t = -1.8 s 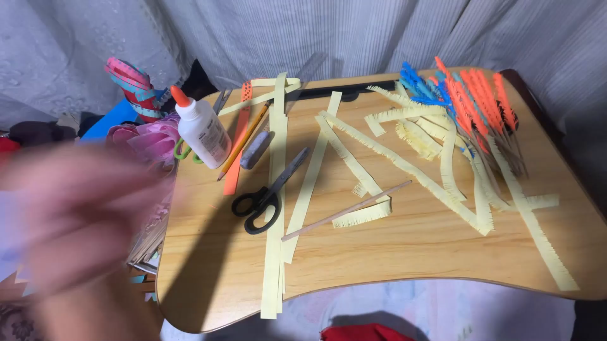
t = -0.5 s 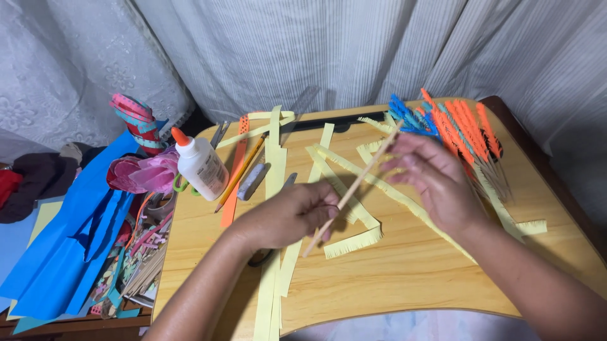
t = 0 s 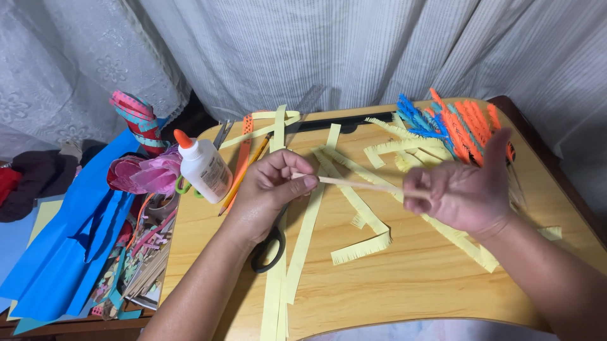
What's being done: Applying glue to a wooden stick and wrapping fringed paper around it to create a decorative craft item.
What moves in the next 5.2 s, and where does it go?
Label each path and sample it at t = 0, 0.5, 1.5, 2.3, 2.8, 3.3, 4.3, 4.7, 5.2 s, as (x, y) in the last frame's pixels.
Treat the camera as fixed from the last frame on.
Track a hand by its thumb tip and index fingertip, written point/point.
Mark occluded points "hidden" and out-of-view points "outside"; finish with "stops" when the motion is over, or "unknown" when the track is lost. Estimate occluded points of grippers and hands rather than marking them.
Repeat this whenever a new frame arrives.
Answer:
wooden stick: (384, 189) (392, 234) (399, 242) (412, 248) (415, 256) (401, 251) (384, 252) stops
white glue bottle with orange tip: (205, 170) (205, 170) (260, 146) (296, 125) (255, 125) (261, 128) (274, 135) (288, 153) (284, 137)
left hand: (315, 181)/(311, 174) (278, 161)/(260, 148) (277, 164)/(269, 126) (327, 163)/(290, 116) (281, 151)/(261, 134) (287, 155)/(268, 136) (303, 163)/(290, 150) (287, 145)/(286, 146) (289, 162)/(278, 142)
right hand: (502, 133)/(427, 189) (376, 214)/(353, 209) (382, 205)/(361, 177) (377, 211)/(357, 189) (378, 216)/(358, 190) (380, 216)/(357, 190) (375, 225)/(355, 202) (377, 229)/(361, 212) (375, 230)/(360, 220)

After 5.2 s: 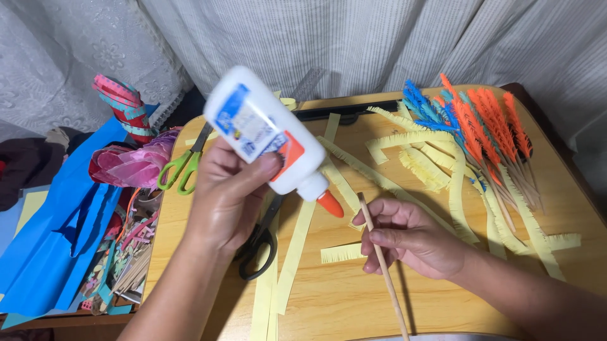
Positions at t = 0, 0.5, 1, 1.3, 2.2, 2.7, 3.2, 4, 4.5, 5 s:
white glue bottle with orange tip: (267, 134) (265, 135) (276, 144) (282, 146) (282, 148) (277, 145) (289, 150) (273, 140) (288, 151) (234, 125)
left hand: (275, 164)/(263, 139) (289, 165)/(264, 135) (300, 167)/(281, 142) (306, 169)/(285, 145) (307, 170)/(285, 146) (303, 168)/(278, 143) (314, 176)/(290, 150) (295, 164)/(270, 143) (314, 180)/(286, 155) (268, 153)/(223, 119)
right hand: (374, 236)/(358, 223) (366, 247)/(345, 221) (365, 254)/(343, 211) (364, 254)/(343, 212) (368, 258)/(340, 205) (369, 259)/(340, 203) (370, 251)/(345, 201) (369, 249)/(340, 215) (372, 244)/(344, 209) (372, 247)/(344, 214)

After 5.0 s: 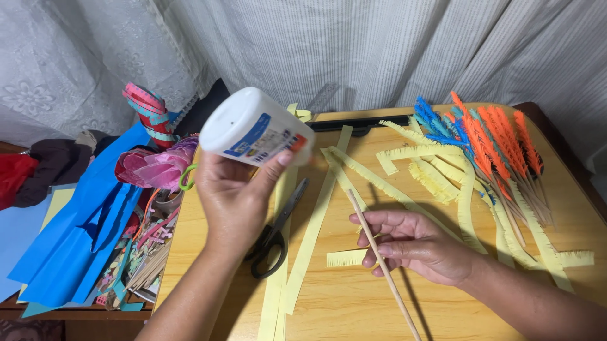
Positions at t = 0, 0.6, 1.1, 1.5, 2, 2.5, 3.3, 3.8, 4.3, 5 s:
wooden stick: (383, 266) (382, 267) (380, 269) (381, 269) (383, 268) (386, 272) (391, 264) (394, 235) (315, 183) (315, 184)
white glue bottle with orange tip: (258, 129) (262, 127) (288, 142) (289, 143) (279, 138) (271, 135) (305, 123) (303, 130) stops
creased yellow fringed paper strip: (355, 198) (355, 198) (355, 198) (355, 198) (355, 198) (355, 198) (355, 198) (355, 198) (355, 198) (392, 209)
left hand: (286, 156)/(248, 124) (289, 156)/(259, 129) (311, 170)/(288, 147) (313, 173)/(286, 151) (303, 165)/(275, 140) (278, 146)/(288, 140) (305, 143)/(321, 137) (399, 263)/(388, 262) (321, 192)/(319, 203) (322, 191)/(320, 202)
right hand: (380, 252)/(354, 220) (378, 253)/(354, 222) (376, 255)/(352, 224) (376, 254)/(352, 224) (380, 255)/(353, 223) (381, 257)/(356, 224) (391, 244)/(375, 222) (400, 221)/(400, 203) (439, 172)/(432, 163) (413, 229)/(410, 222)

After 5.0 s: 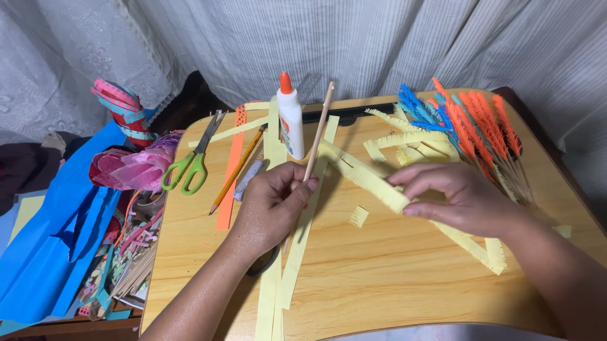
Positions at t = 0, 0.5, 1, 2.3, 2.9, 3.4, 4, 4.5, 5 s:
creased yellow fringed paper strip: (387, 193) (383, 204) (397, 216) (397, 216) (389, 219) (389, 219) (390, 218) (384, 204) (389, 207)
long yellow fringed paper strip: (432, 220) (432, 220) (432, 220) (423, 227) (426, 244) (411, 219) (402, 215) (399, 215) (396, 220)
left hand: (314, 180)/(313, 191) (315, 183)/(319, 188) (322, 192)/(326, 192) (315, 189)/(316, 188) (310, 184)/(312, 185) (305, 180)/(306, 182) (304, 179)/(307, 180) (309, 182)/(311, 183) (318, 190)/(318, 194)
right hand: (406, 212)/(403, 205) (413, 222)/(410, 227) (421, 185)/(404, 185) (397, 208)/(389, 197) (390, 217)/(385, 207) (369, 175)/(358, 168) (331, 156)/(331, 158) (340, 139)/(335, 127) (340, 148)/(332, 129)

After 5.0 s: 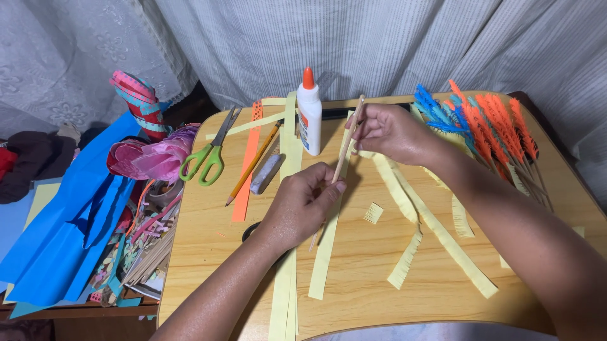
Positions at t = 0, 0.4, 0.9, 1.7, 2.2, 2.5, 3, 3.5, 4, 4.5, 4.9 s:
wooden stick: (337, 174) (336, 168) (337, 167) (321, 157) (313, 163) (306, 165) (308, 161) (301, 158) (300, 158) (300, 155) (285, 143)
creased yellow fringed paper strip: (406, 207) (408, 192) (416, 196) (426, 206) (409, 216) (402, 207) (402, 206) (404, 211) (382, 204) (369, 199) (391, 213)
long yellow fringed paper strip: (427, 216) (443, 228) (443, 228) (443, 228) (443, 228) (427, 206) (434, 197) (433, 227) (334, 173) (336, 183) (410, 219)
left hand: (337, 187)/(336, 191) (335, 184)/(334, 189) (337, 183)/(338, 185) (325, 169)/(325, 158) (340, 174)/(336, 170) (332, 180)/(327, 174) (329, 176)/(327, 168) (323, 168)/(325, 163) (324, 167)/(324, 163) (326, 168)/(320, 167) (319, 158)/(314, 159)
right hand: (358, 146)/(351, 127) (372, 115)/(377, 105) (362, 131)/(361, 116) (404, 146)/(403, 134) (349, 187)/(336, 158) (362, 137)/(357, 119) (366, 137)/(361, 128) (346, 171)/(337, 156) (343, 171)/(345, 164) (339, 173)/(327, 162) (351, 189)/(347, 180)

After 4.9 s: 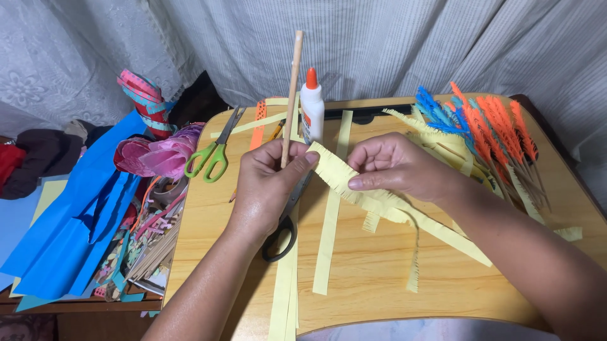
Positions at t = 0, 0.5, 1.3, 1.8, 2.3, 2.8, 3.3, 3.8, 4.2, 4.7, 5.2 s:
wooden stick: (286, 140) (258, 126) (213, 112) (214, 112) (217, 112) (198, 105) (206, 108) (216, 110) (226, 110) (226, 109) (234, 111)
creased yellow fringed paper strip: (389, 208) (376, 217) (342, 172) (342, 172) (342, 174) (332, 170) (341, 175) (346, 177) (340, 182) (349, 186) (344, 171)
long yellow fringed paper strip: (403, 208) (393, 223) (357, 165) (354, 163) (351, 165) (346, 161) (350, 162) (360, 166) (363, 179) (359, 183) (365, 181)
left hand: (320, 155)/(315, 156) (293, 139)/(289, 143) (249, 124)/(246, 125) (250, 124)/(246, 125) (249, 125)/(246, 128) (237, 121)/(235, 123) (241, 123)/(239, 124) (250, 126)/(246, 127) (260, 130)/(254, 131) (264, 130)/(254, 130) (261, 130)/(261, 128)
right hand: (350, 186)/(347, 177) (350, 208)/(328, 165) (406, 206)/(374, 196) (422, 202)/(399, 186) (436, 214)/(418, 221) (432, 220)/(430, 215) (438, 209)/(443, 222) (437, 222)/(435, 214) (455, 199)/(436, 193) (435, 215)/(423, 206) (452, 186)/(437, 185)

